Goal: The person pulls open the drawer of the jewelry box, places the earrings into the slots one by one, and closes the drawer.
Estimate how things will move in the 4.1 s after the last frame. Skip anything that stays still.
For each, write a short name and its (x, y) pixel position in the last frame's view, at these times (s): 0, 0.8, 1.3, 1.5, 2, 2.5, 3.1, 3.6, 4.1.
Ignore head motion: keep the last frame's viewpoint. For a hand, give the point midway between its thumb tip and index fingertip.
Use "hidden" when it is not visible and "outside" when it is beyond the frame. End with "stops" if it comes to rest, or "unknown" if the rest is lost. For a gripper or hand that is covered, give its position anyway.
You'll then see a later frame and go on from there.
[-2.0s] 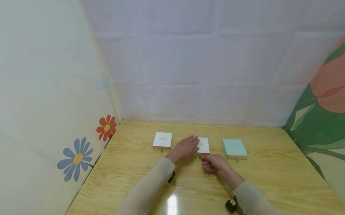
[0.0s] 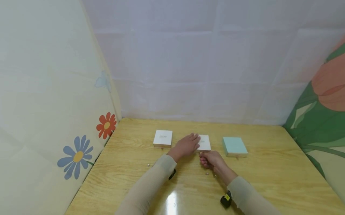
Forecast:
right hand: (203, 157) (203, 159) (204, 159) (203, 160) (204, 161) (205, 162) (204, 164) stops

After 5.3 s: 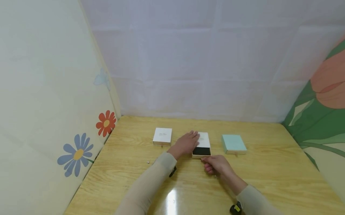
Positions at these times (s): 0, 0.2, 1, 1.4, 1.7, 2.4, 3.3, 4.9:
small pearl earring: (215, 176) (215, 176) (215, 176) (215, 176) (215, 176) (216, 176) (216, 174) (212, 168)
right hand: (206, 164) (209, 163) (217, 167) (217, 173) (217, 176) (218, 178) (220, 178) (216, 173)

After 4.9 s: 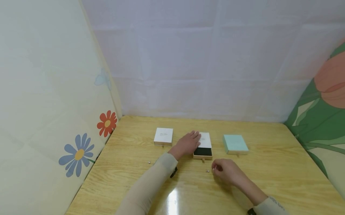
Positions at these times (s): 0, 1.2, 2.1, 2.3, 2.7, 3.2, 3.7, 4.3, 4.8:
small pearl earring: (213, 169) (208, 159) (208, 152) stops
right hand: (217, 173) (212, 162) (210, 156) (210, 153) stops

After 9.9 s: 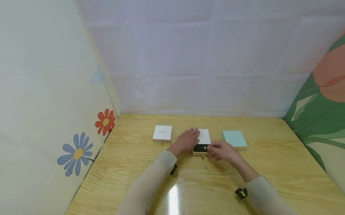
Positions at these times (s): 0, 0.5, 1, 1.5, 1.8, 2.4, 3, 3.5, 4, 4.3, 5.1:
small pearl earring: (208, 167) (208, 167) (208, 167) (208, 167) (206, 168) (204, 169) (204, 167) (204, 164) (204, 158) (204, 156) (203, 152)
right hand: (211, 149) (211, 159) (211, 166) (211, 169) (211, 172) (208, 172) (208, 171) (208, 168) (208, 162) (207, 160) (206, 154)

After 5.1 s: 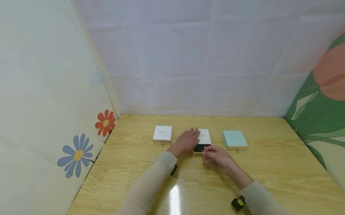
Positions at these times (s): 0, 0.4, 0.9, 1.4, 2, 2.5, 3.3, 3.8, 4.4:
right hand: (207, 154) (206, 151) (206, 150) stops

